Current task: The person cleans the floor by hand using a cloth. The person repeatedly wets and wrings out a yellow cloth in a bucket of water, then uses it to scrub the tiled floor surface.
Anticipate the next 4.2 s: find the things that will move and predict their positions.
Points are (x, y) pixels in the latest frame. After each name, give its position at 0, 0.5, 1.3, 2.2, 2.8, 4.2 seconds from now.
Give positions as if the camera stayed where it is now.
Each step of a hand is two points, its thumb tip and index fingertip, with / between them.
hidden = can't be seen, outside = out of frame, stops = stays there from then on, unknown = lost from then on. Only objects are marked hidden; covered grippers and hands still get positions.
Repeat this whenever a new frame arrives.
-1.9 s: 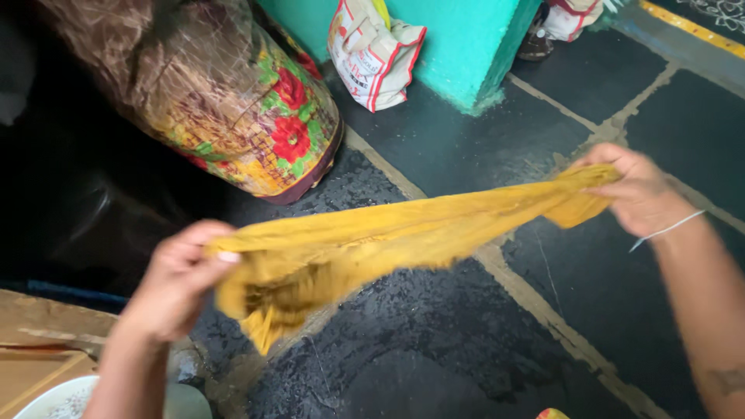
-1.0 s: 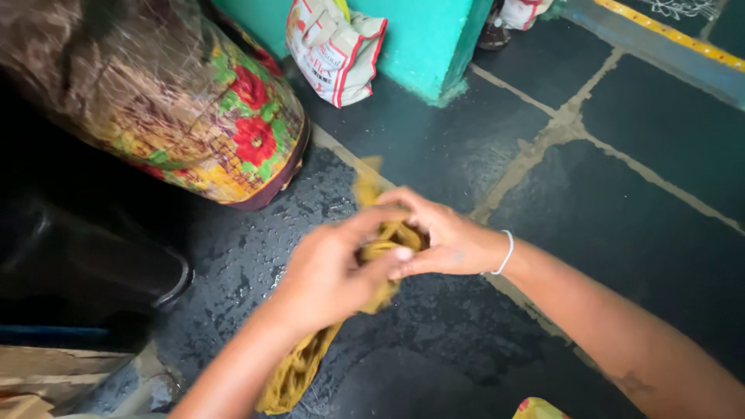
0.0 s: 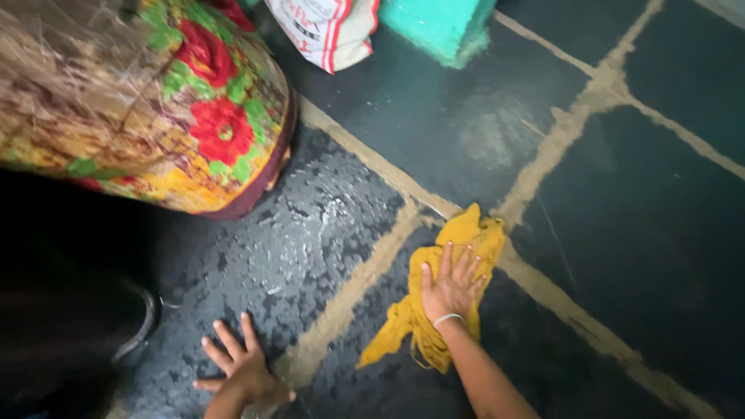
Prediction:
yellow cloth: (442, 285) (435, 196) (400, 258) (594, 308) (441, 276) (427, 234)
left hand: (297, 395)/(239, 317) (246, 339)/(241, 314) (245, 345)/(239, 307) (288, 381)/(237, 309) (299, 393)/(239, 313) (289, 398)/(233, 314)
right hand: (424, 267)/(451, 243) (417, 185)/(433, 160) (396, 245)/(388, 219) (615, 305)/(640, 292) (419, 279)/(438, 254) (410, 237)/(411, 210)

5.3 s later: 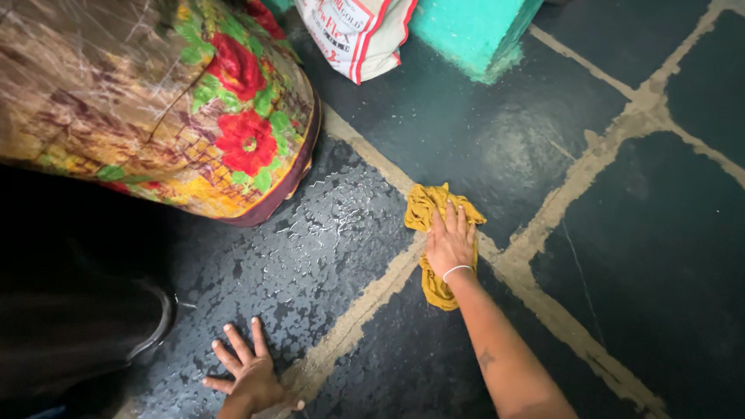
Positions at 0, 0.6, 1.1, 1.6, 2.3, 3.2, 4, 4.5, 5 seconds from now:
yellow cloth: (443, 239) (622, 342) (502, 222) (342, 175) (274, 312) (259, 292) (571, 350) (257, 275) (219, 262)
left hand: (306, 405)/(250, 320) (305, 406)/(243, 326) (295, 401)/(243, 331) (247, 355)/(248, 324) (305, 409)/(243, 325) (301, 414)/(248, 329) (291, 396)/(228, 346) (244, 392)/(182, 378) (221, 408)/(165, 417)
right hand: (431, 231)/(437, 210) (613, 347)/(637, 334) (474, 222)/(492, 201) (324, 184)/(320, 161) (291, 295)/(287, 288) (248, 327)/(233, 293) (535, 336)/(556, 319) (225, 279)/(226, 241) (175, 228)/(167, 202)

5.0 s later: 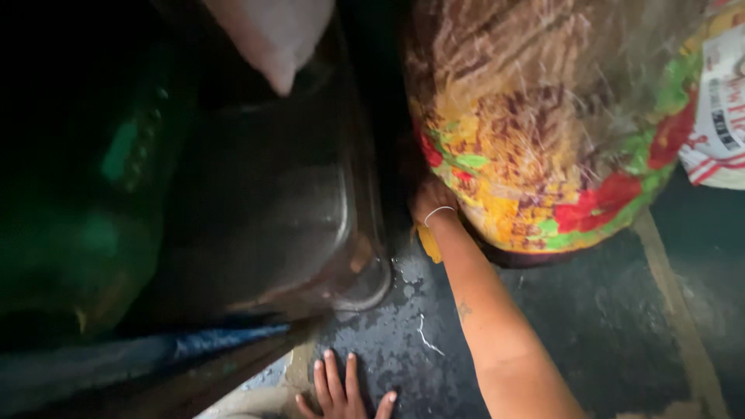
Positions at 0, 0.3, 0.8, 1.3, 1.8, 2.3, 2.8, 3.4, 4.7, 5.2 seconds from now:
yellow cloth: (428, 241) (417, 219) (423, 238) (431, 270) (399, 392) (550, 336) (424, 316) (358, 336) outside (576, 353)
left hand: (394, 389)/(346, 356) (392, 384)/(346, 355) (391, 379)/(349, 347) (390, 391)/(350, 362) outside/(337, 396) (401, 418)/(362, 389) outside/(359, 394) outside/(354, 400) outside/(350, 410) outside/(357, 410)
right hand: (416, 188)/(421, 159) (391, 165)/(391, 147) (402, 223)/(383, 212) (413, 291)/(401, 260) (414, 412)/(399, 369) (535, 328)/(547, 294) (402, 339)/(418, 300) (328, 350)/(323, 316) (625, 412)/(646, 382) (561, 330)/(592, 302)

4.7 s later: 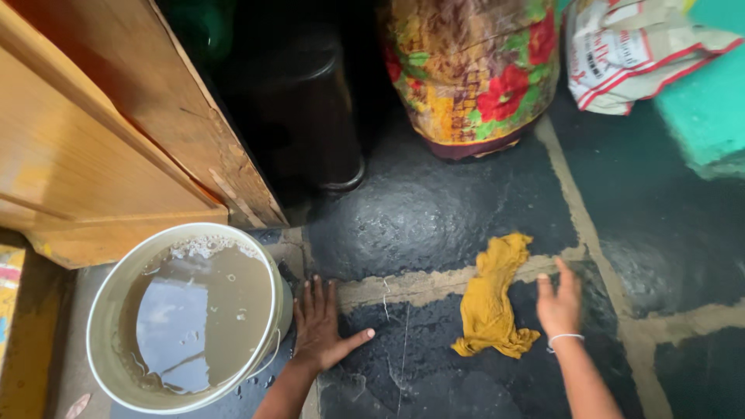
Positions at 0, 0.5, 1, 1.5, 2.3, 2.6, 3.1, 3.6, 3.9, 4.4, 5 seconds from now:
yellow cloth: (492, 299) (507, 247) (365, 308) (582, 313) (366, 300) (493, 330) outside (541, 401) (494, 385) (481, 367) (451, 386)
left hand: (372, 336)/(328, 280) (376, 337)/(334, 280) (365, 366)/(333, 281) (363, 371)/(338, 281) (361, 360)/(340, 277) (368, 364)/(346, 277) (422, 353)/(437, 270) (427, 347)/(433, 260) (426, 351)/(435, 266) (373, 378)/(405, 316) (421, 355)/(426, 316)
right hand: (538, 278)/(555, 259) (497, 230)/(520, 209) (351, 312)/(355, 276) (580, 303)/(612, 279) (367, 316)/(364, 277) (503, 342)/(509, 311) outside (523, 414)/(549, 386) (470, 388)/(500, 365) (454, 374)/(484, 352) (431, 405)/(446, 372)

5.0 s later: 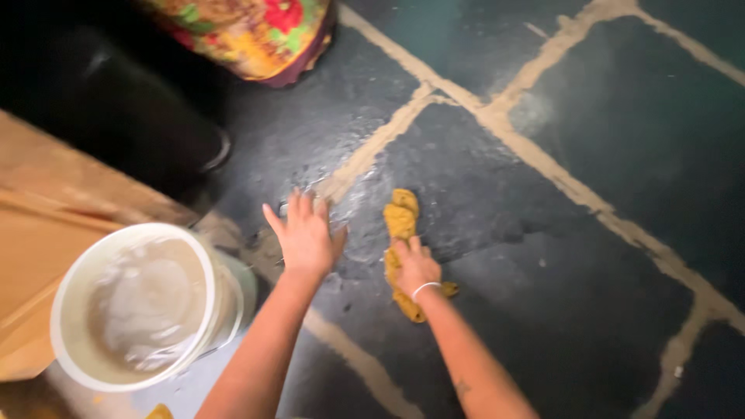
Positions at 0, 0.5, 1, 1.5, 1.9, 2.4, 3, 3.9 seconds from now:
yellow cloth: (404, 248) (400, 266) (400, 264) (364, 230) (176, 194) (197, 216) (78, 155) (610, 327)
white plastic bucket: (149, 306) (159, 308) (200, 262) (226, 222) (227, 219) (228, 201) (240, 211) (291, 178)
left hand: (343, 231)/(323, 202) (251, 265)/(224, 259) (276, 271)/(272, 268) (284, 273)/(275, 267) (286, 275)/(285, 250) (285, 281)/(267, 255) (280, 286)/(288, 260) (394, 267)/(419, 190)
right hand: (400, 271)/(393, 241) (407, 280)/(409, 231) (409, 282)/(411, 231) (385, 220)/(376, 194) (274, 196)/(230, 175) (244, 215)/(227, 209) (237, 213)/(204, 186) (553, 312)/(595, 305)

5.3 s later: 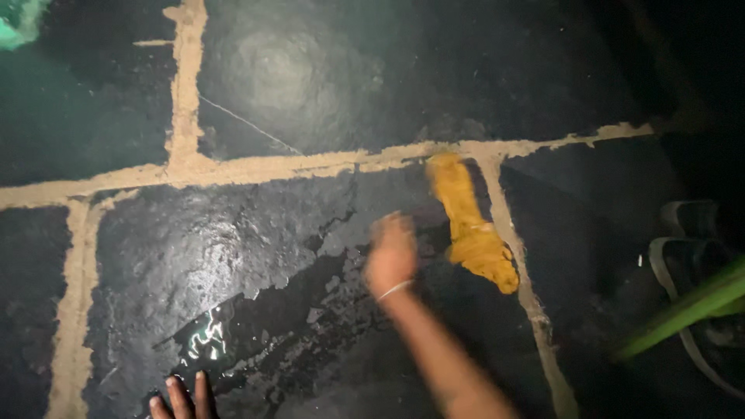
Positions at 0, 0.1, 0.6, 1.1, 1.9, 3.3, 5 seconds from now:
yellow cloth: (470, 227) (470, 227) (433, 215) (493, 247) (311, 220) (520, 314) (574, 338)
left hand: (205, 384)/(203, 371) (205, 386)/(203, 372) (196, 387)/(193, 370) outside/(196, 373) (179, 364)/(168, 350) outside outside
right hand: (380, 239)/(386, 221) (292, 324)/(287, 289) (451, 232)/(461, 217) (486, 235)/(515, 216) (322, 235)/(322, 228) (502, 346)/(524, 335) (539, 346)/(560, 340)

